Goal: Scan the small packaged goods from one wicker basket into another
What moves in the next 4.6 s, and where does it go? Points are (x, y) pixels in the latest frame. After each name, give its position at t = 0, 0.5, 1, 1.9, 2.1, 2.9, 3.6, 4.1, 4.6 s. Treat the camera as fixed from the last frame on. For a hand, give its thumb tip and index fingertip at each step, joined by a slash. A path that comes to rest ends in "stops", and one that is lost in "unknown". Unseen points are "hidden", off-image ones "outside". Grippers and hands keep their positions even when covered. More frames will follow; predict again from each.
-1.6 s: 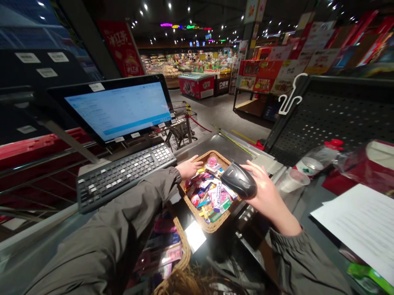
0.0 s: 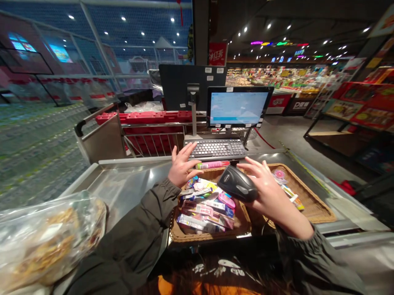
black handheld barcode scanner: (238, 184) (256, 180) (291, 179) (336, 190) (336, 191) (325, 189) (327, 189) (330, 192) (329, 194)
pink candy tube with green end: (213, 165) (211, 177) stops
left hand: (204, 170)/(200, 164) (206, 178)/(204, 178) (217, 181)/(217, 174) (285, 175)/(278, 165) (281, 175)/(278, 170) (283, 176)/(278, 170) (257, 182)/(262, 178) (258, 177)/(260, 181) unknown
right hand: (242, 193)/(235, 181) (259, 189)/(255, 178) (290, 188)/(289, 178) (330, 196)/(332, 189) (331, 198)/(333, 190) (322, 196)/(322, 186) (326, 196)/(324, 187) (327, 200)/(326, 190) (326, 201)/(325, 192)

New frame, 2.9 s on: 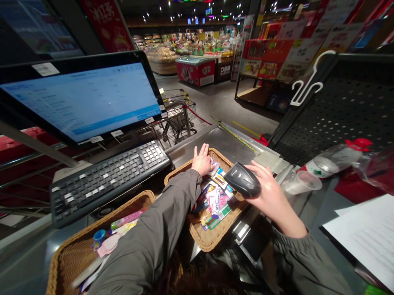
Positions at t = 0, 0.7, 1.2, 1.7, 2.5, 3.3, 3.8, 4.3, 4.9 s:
black handheld barcode scanner: (243, 180) (243, 181) (245, 187) (244, 191) (244, 195) (230, 199) (163, 254) (137, 274) (155, 274)
rounded pink candy container: (211, 162) hidden hidden hidden hidden (188, 164) (115, 206) (100, 238) (147, 265)
left hand: (214, 165)/(210, 159) (193, 187)/(197, 178) (192, 179)/(196, 182) unknown
right hand: (242, 191)/(240, 177) (243, 192)/(240, 180) (244, 199)/(242, 184) (243, 204)/(241, 188) (243, 208)/(240, 191) (230, 212)/(226, 191) (173, 263)/(158, 246) outside/(131, 270) (162, 292)/(152, 273)

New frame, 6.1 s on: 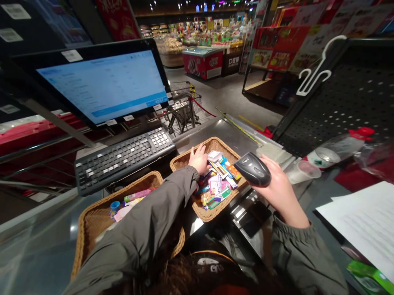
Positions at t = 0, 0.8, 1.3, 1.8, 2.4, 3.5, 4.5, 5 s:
black handheld barcode scanner: (252, 170) (252, 168) (228, 177) (175, 203) (159, 210) (209, 182) (255, 171) (254, 172)
small purple and white box: (215, 156) (218, 159) (189, 147) (125, 179) (102, 197) (148, 199) hidden hidden
left hand: (212, 166)/(207, 159) (219, 166)/(211, 155) (185, 158)/(179, 142) (120, 193)/(107, 175) (99, 212)/(85, 193) (152, 205)/(148, 197) (214, 164)/(219, 165) (211, 170)/(213, 165)
right hand: (248, 179)/(250, 165) (248, 177)/(249, 165) (227, 187)/(226, 174) (179, 213)/(172, 198) (164, 223)/(155, 209) (208, 196)/(207, 180) (250, 180)/(253, 168) (249, 181)/(252, 169)

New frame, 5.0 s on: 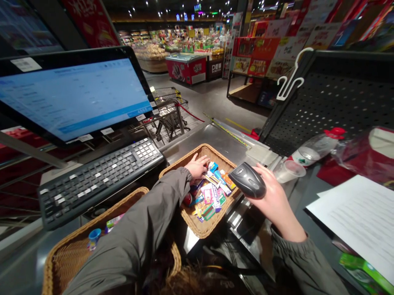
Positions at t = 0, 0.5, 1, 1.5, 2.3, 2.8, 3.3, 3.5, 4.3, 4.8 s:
black handheld barcode scanner: (247, 180) (249, 181) (245, 181) (217, 192) (124, 286) (133, 279) (132, 283) (158, 248) (236, 188) (238, 182)
flat yellow and brown packet: hidden (202, 164) (203, 166) (183, 166) (68, 257) (66, 271) (96, 281) stops
left hand: (204, 178)/(206, 173) (200, 181)/(202, 178) (199, 179)/(202, 173) (167, 174)/(169, 166) (41, 294)/(32, 281) outside outside outside/(86, 294) (196, 185)/(191, 177) (195, 174)/(194, 172)
right hand: (244, 190)/(245, 176) (245, 190)/(246, 177) (241, 190)/(242, 178) (217, 204)/(213, 187) outside/(113, 285) outside/(126, 279) outside/(129, 277) (164, 262)/(155, 245) (235, 199)/(235, 189) (237, 192)/(236, 183)

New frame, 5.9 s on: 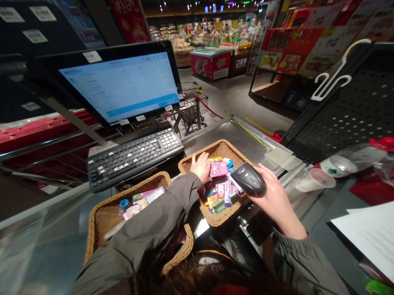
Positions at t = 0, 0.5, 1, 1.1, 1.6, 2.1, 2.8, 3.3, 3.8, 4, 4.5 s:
black handheld barcode scanner: (248, 179) (219, 189) (152, 222) (147, 226) (153, 230) (162, 229) (171, 228) (196, 213) (261, 186) (268, 186) (267, 183)
flat pink patterned box: (219, 169) (158, 168) (81, 206) (78, 208) (79, 210) (88, 211) (132, 225) (139, 237) hidden hidden hidden
left hand: (210, 179)/(210, 164) (145, 174)/(149, 167) (69, 218)/(69, 204) (64, 222)/(64, 207) (68, 223)/(68, 208) (79, 223)/(77, 209) (129, 240)/(122, 222) (144, 248)/(140, 221) (207, 191)/(212, 176) (222, 178)/(228, 177) (232, 181)/(232, 184)
right hand: (245, 189)/(246, 178) (221, 199)/(215, 185) (158, 235)/(146, 218) (152, 241)/(141, 222) (156, 247)/(149, 227) (167, 246)/(157, 229) (176, 245)/(169, 224) (199, 228)/(195, 212) (256, 198)/(259, 181) (262, 196)/(265, 182) (263, 192)/(264, 181)

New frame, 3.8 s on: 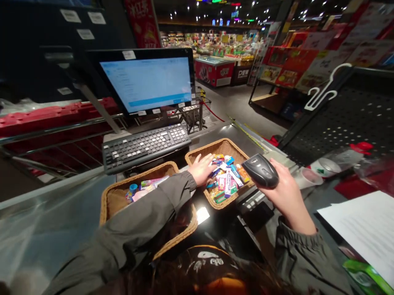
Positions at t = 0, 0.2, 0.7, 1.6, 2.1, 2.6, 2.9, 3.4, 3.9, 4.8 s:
black handheld barcode scanner: (260, 170) (266, 172) (265, 171) (259, 171) (240, 169) (180, 185) (169, 190) (176, 186) (185, 182) (239, 163)
long white and purple candy stick: hidden hidden hidden (226, 185) (206, 147) (131, 161) (115, 166) (129, 172) (149, 182) (150, 183)
left hand: (211, 179)/(216, 167) (225, 170)/(229, 170) (233, 175)/(232, 178) (218, 175)/(221, 174) (187, 149)/(188, 147) (101, 175)/(101, 172) (81, 183)/(82, 181) (106, 187)/(104, 186) (135, 192)/(134, 193) (197, 180)/(196, 173)
right hand: (256, 180)/(259, 167) (261, 180)/(264, 169) (261, 178)/(262, 169) (255, 179)/(258, 168) (238, 179)/(238, 167) (183, 196)/(177, 185) (176, 200)/(165, 190) (179, 198)/(174, 186) (189, 193)/(183, 182) (236, 172)/(237, 163)

